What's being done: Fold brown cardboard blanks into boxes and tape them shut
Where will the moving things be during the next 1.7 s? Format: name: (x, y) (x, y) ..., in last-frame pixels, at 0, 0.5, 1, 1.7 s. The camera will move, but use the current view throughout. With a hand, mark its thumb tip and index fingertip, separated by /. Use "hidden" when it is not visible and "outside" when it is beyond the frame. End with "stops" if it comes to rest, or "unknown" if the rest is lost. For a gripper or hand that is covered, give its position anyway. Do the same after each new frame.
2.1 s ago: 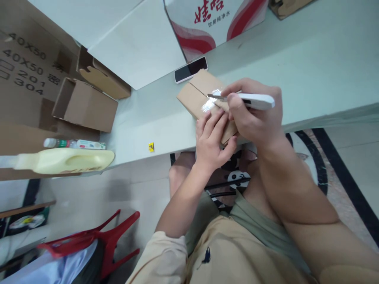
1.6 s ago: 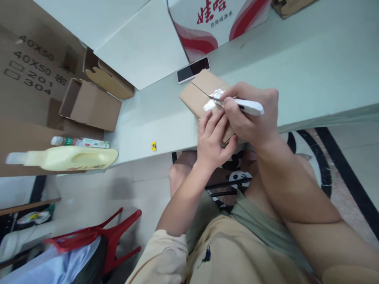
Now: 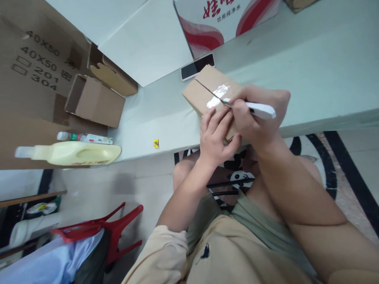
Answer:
brown cardboard box: (213, 96) (221, 104) (205, 98) (189, 92)
white utility knife: (252, 108) (298, 93) (259, 91) hidden
left hand: (239, 134)/(235, 113) (227, 139)/(223, 116) unknown
right hand: (237, 103)/(230, 111) (289, 80)/(267, 81) (243, 105)/(250, 90) (216, 115)/(218, 91)

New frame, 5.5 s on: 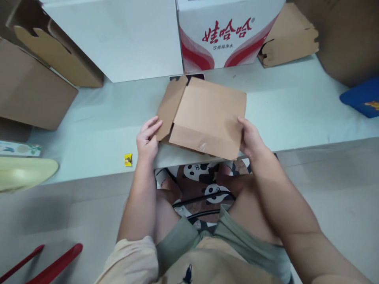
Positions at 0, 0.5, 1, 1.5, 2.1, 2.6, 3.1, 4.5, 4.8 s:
brown cardboard box: (204, 117) (321, 60) outside (281, 64) (272, 49) (247, 46) stops
left hand: (161, 132)/(162, 123) (131, 125)/(135, 119) (137, 123)/(142, 118) (134, 123)/(140, 118) (140, 114)/(145, 112) (137, 114)/(143, 112) (130, 110)/(149, 110) (64, 146)/(66, 141) (66, 148)/(63, 144)
right hand: (236, 116)/(228, 119) (325, 120)/(322, 128) (342, 49)/(331, 45) (264, 116)/(265, 110) (270, 93)/(272, 91) (266, 107)/(267, 98) (254, 138)/(250, 131) (79, 116)/(56, 107) outside/(2, 97)

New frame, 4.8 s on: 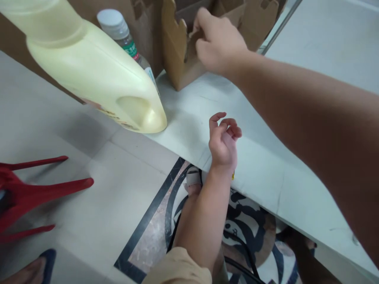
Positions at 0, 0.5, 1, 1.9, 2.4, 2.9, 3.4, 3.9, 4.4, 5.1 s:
brown cardboard box: (198, 43) (304, 125) (344, 182) (305, 181) (296, 186) (288, 181) (278, 168) (351, 158) (307, 160) (303, 158)
right hand: (207, 34)/(203, 37) outside/(353, 131) outside outside outside outside outside/(372, 220) outside (378, 217)/(371, 190) (365, 239)/(363, 237)

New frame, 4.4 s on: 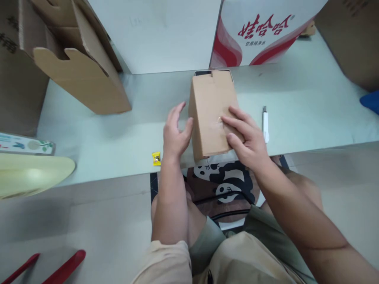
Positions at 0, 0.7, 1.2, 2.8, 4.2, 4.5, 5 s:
white utility knife: (265, 125) (268, 131) hidden (296, 158) (272, 137) stops
brown cardboard box: (213, 113) (212, 113) (214, 114) (212, 113) (232, 110) (236, 112) (245, 117)
left hand: (194, 117)/(187, 105) (207, 117)/(217, 113) (211, 118)/(218, 111) (203, 121)/(207, 122) unknown
right hand: (225, 135)/(220, 118) (269, 142)/(269, 140) unknown

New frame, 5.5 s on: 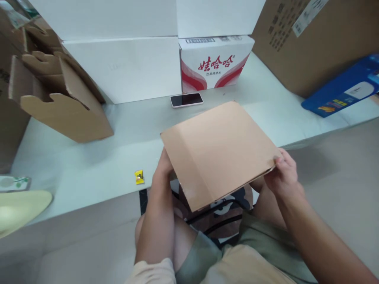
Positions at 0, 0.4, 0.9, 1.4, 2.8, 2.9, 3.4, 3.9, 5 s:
white utility knife: (240, 143) (240, 143) (240, 143) (240, 143) (54, 103) (64, 104) (239, 133) hidden (237, 152)
brown cardboard box: (219, 154) (211, 148) (206, 143) hidden (252, 73) stops
brown cardboard box: (64, 104) (64, 104) (64, 104) (64, 104) (64, 104) (73, 113) (193, 129) (213, 138) (213, 118)
left hand: (183, 149)/(178, 144) (177, 138)/(175, 142) (155, 135)/(168, 133) (156, 133)/(169, 133) (114, 149)/(119, 148) (112, 151)/(117, 151) (113, 147)/(119, 140) (170, 138)/(178, 140) (167, 132)/(177, 137)
right hand: (274, 157)/(266, 154) (262, 150)/(258, 146) (249, 158)/(248, 167) unknown

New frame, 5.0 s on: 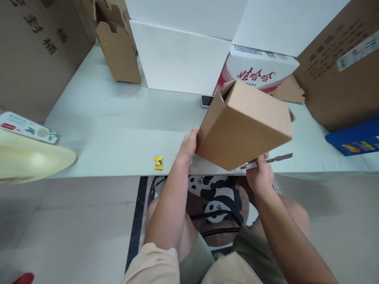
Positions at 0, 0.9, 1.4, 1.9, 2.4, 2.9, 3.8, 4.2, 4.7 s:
white utility knife: (264, 163) (246, 153) (267, 175) (303, 165) (274, 168) (262, 162) (248, 156) hidden hidden
brown cardboard box: (244, 125) (211, 137) (216, 135) (218, 135) (217, 135) (218, 133) (221, 128) (221, 130) (231, 143)
left hand: (198, 126)/(204, 133) (211, 135)/(220, 129) (209, 135)/(219, 130) (216, 137)/(222, 128) (217, 138)/(223, 128) (213, 138)/(219, 125) (199, 133)/(198, 130) (190, 131)/(190, 130) (194, 137)/(197, 128)
right hand: (253, 152)/(247, 137) (230, 154)/(221, 141) (269, 170)/(270, 176) (272, 161)/(271, 154) (247, 153)/(246, 150) unknown

